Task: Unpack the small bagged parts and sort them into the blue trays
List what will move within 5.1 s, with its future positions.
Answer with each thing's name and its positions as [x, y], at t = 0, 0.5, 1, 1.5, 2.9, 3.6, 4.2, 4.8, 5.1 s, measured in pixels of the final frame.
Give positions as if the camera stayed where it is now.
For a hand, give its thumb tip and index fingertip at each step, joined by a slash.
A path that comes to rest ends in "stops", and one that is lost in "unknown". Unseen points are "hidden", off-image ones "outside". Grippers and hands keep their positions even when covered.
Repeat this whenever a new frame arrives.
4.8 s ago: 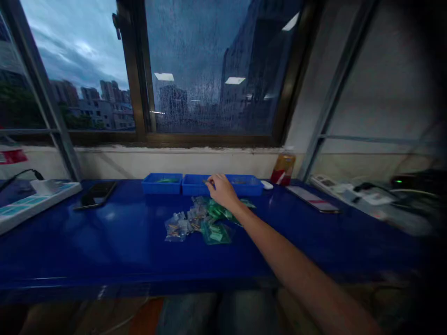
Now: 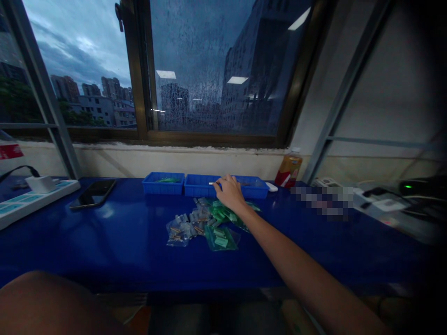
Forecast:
small clear bag of metal parts: [212, 183] [212, 184] [213, 184] [213, 184] [195, 186] stops
right hand: [215, 183]/[216, 185] [215, 184]/[216, 185] [215, 184]/[216, 185] [213, 185]/[215, 185] [196, 194]/[195, 187] [196, 192]/[196, 189] stops

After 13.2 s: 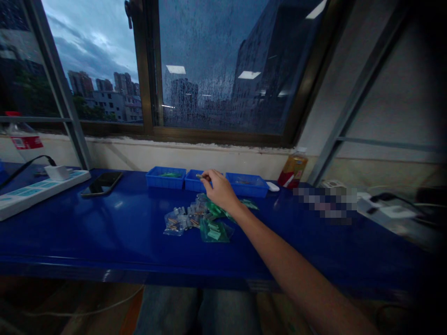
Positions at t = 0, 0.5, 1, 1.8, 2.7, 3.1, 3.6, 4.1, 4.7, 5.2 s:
small clear bag of metal parts: [200, 176] [199, 180] [194, 185] [193, 184] [193, 183] [194, 183] [192, 183] [216, 177] hidden hidden
green plastic bag of parts: [215, 232] [215, 232] [215, 232] [215, 232] [215, 232] [215, 232] [215, 232] [210, 231] [197, 207] [197, 181]
right hand: [202, 179]/[201, 179] [200, 181]/[199, 183] [196, 187]/[194, 189] [196, 186]/[196, 187] [195, 186]/[195, 187] [195, 185]/[194, 186] [194, 186]/[194, 184] [216, 176]/[219, 180] [211, 173]/[213, 177] [201, 181]/[203, 185]

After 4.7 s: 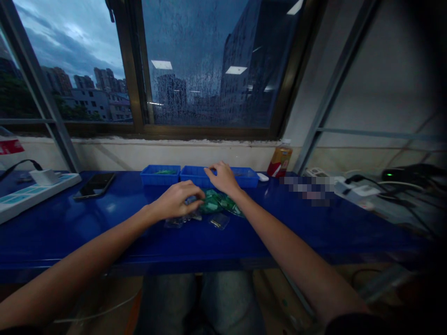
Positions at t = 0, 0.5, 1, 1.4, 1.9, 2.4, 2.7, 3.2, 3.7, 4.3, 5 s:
green plastic bag of parts: [195, 200] [193, 176] [192, 172] [191, 176] [195, 176] [193, 171] [192, 171] [189, 172] [190, 166] [157, 170] [157, 170]
left hand: [201, 202]/[203, 201] [184, 175]/[182, 179] [185, 170]/[193, 184] [189, 175]/[189, 185] [188, 181]/[185, 186] [193, 181]/[190, 185] [189, 177]/[186, 181] [187, 178]/[185, 182] [188, 190]/[193, 191] [182, 183]/[189, 177] [191, 197]/[193, 195]
right hand: [205, 168]/[208, 172] [197, 176]/[198, 180] [197, 173]/[195, 172] [202, 175]/[190, 172] [198, 172]/[197, 167] [201, 172]/[199, 173] [202, 172]/[198, 173] [199, 179]/[189, 180] [195, 161]/[190, 158] [207, 163]/[206, 158] [199, 179]/[199, 174]

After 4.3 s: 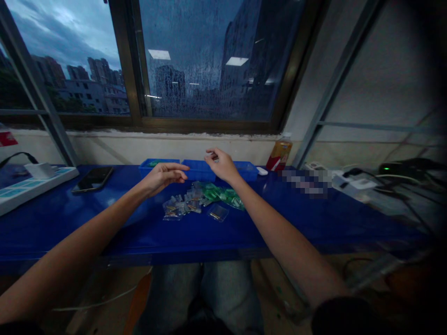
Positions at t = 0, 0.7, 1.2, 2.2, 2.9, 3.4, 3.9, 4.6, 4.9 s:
small clear plastic bag of parts: [191, 194] [191, 192] [184, 170] [184, 167] [182, 169] [187, 168] [183, 166] [183, 173] [187, 169]
left hand: [182, 176]/[188, 170] [191, 191]/[193, 189] [180, 171]/[180, 171] [183, 171]/[183, 170] [182, 166]/[182, 171] [188, 174]/[187, 173] [182, 169]/[181, 166] [181, 165]/[183, 172] [183, 171]/[185, 170]
right hand: [206, 156]/[205, 152] [198, 172]/[199, 168] [193, 159]/[190, 171] [189, 166]/[187, 173] [193, 173]/[183, 170] [191, 167]/[187, 169] [190, 167]/[185, 171] [192, 171]/[181, 170] [189, 163]/[187, 175]

